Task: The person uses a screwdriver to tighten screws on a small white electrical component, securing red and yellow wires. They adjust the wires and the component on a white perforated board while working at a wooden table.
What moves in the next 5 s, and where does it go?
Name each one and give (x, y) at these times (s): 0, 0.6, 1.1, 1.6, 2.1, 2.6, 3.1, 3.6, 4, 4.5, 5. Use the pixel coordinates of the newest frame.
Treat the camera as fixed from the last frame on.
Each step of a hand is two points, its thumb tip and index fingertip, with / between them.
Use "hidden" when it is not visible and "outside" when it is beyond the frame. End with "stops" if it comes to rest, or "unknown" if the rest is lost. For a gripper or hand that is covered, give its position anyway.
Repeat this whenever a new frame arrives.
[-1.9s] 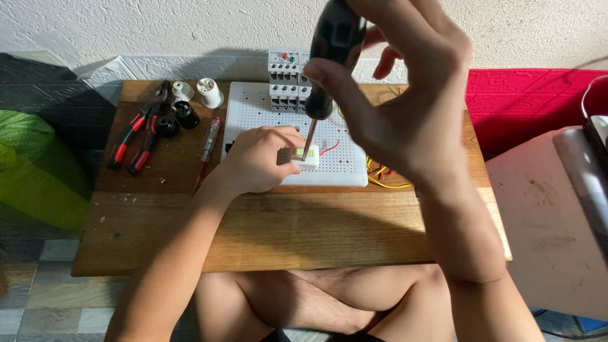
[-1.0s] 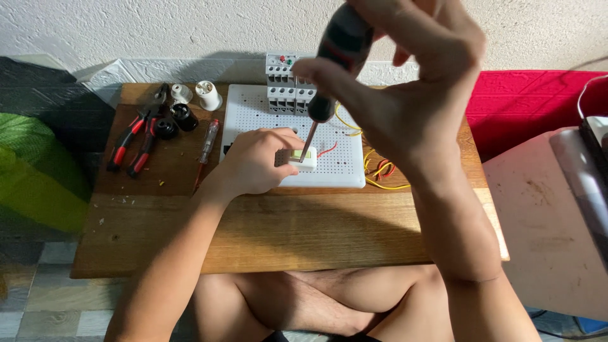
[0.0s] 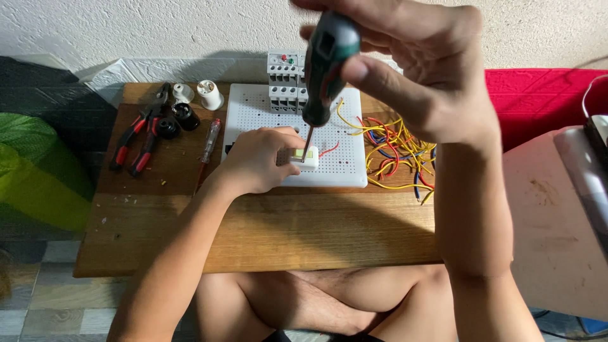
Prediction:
left hand: (299, 169)/(300, 165) (295, 168)/(282, 165) (296, 169)/(299, 165) (295, 168)/(303, 159) (297, 170)/(300, 166) (298, 170)/(289, 166) (297, 171)/(288, 167) (297, 168)/(293, 166) (296, 169)/(302, 163) (296, 170)/(283, 166) (303, 171)/(297, 166)
right hand: (348, 70)/(330, 1) (330, 53)/(327, 6) (279, 98)/(324, 21) (294, 47)/(341, 36) (323, 40)/(340, 29) (320, 77)/(315, 6) (321, 52)/(332, 11) (274, 89)/(327, 17) (322, 52)/(341, 24) (340, 60)/(333, 9) (309, 58)/(313, 15)

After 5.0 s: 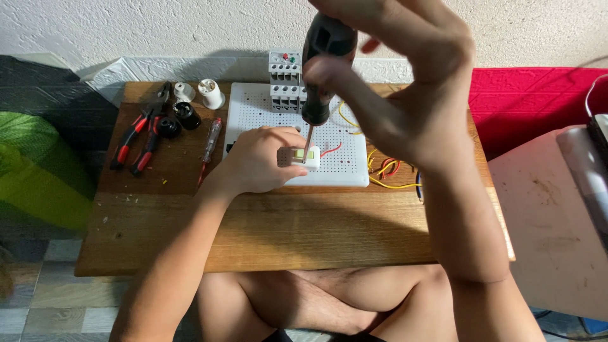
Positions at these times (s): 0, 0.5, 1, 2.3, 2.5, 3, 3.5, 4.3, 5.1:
green and black handled screwdriver: (322, 82) (333, 82) (330, 78) (338, 61) (338, 62) (337, 63) (339, 62) (333, 67) (332, 64)
left hand: (304, 171)/(299, 165) (301, 163)/(306, 164) (294, 166)/(305, 157) (299, 169)/(302, 146) stops
right hand: (311, 56)/(316, 12) (288, 68)/(340, 25) (336, 38)/(337, 20) (344, 24)/(366, 5) (346, 29)/(371, 0) (341, 27)/outside (344, 28)/(371, 0) (306, 35)/(337, 11) (364, 29)/outside

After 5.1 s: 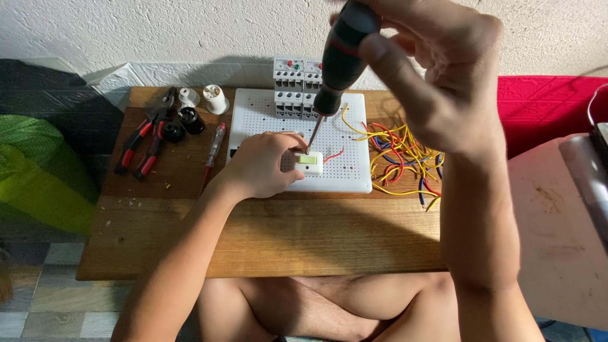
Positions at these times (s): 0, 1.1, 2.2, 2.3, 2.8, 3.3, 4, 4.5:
right hand: (370, 42)/(358, 2) (348, 38)/(337, 7) (352, 61)/(340, 4) (350, 57)/(336, 5) (358, 51)/(351, 5) (334, 47)/outside (333, 58)/(338, 9) (326, 41)/outside

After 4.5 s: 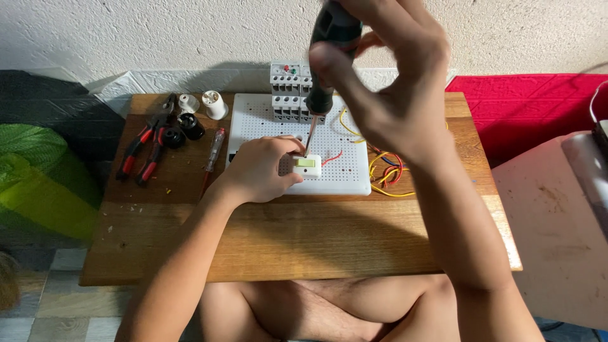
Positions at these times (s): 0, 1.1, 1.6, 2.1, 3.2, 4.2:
green and black handled screwdriver: (325, 76) (336, 70) (332, 71) (331, 72) (327, 77) (338, 61)
left hand: (300, 178)/(303, 156) (300, 177)/(303, 157) (302, 178)/(303, 155) (302, 178)/(303, 155) (298, 177)/(302, 155) (301, 168)/(297, 142)
right hand: (315, 45)/outside (293, 40)/outside (293, 50)/outside (316, 43)/(334, 4) (319, 55)/outside (333, 45)/(349, 17)

